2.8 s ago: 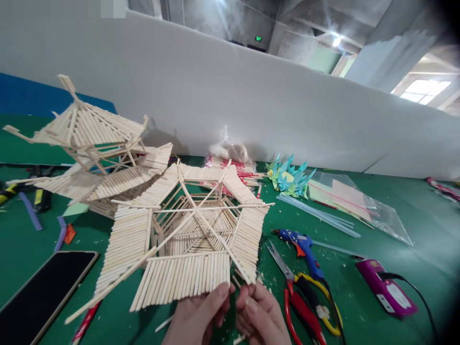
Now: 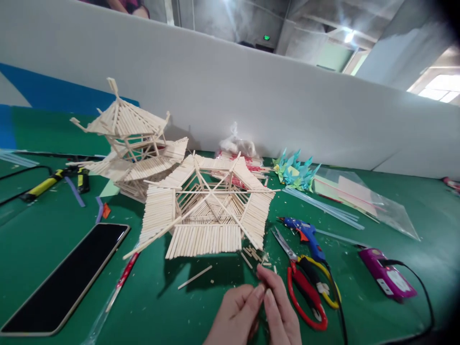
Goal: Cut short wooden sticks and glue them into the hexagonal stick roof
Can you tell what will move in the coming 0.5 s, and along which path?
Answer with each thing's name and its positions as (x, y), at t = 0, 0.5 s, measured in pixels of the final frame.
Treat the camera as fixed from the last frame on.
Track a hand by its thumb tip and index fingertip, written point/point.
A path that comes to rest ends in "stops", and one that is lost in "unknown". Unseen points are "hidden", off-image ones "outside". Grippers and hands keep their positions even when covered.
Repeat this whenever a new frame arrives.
left hand: (267, 288)/(255, 319) (218, 280)/(218, 271)
right hand: (267, 293)/(261, 275) (300, 284)/(293, 280)

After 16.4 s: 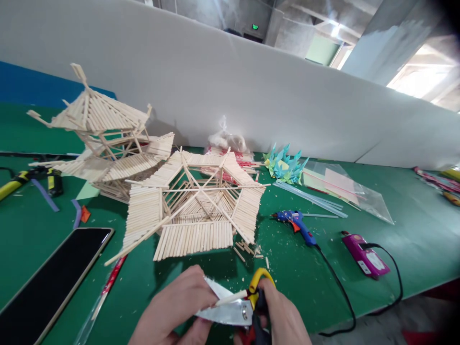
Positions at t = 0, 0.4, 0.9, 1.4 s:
scissors with red and yellow handles: (247, 312) (233, 309) (229, 317) (240, 298)
thin wooden stick: hidden (211, 287) (212, 296) (216, 283)
right hand: (250, 325)/(248, 300) (231, 312)/(229, 294) (228, 337)/(227, 306) (240, 322)/(239, 291)

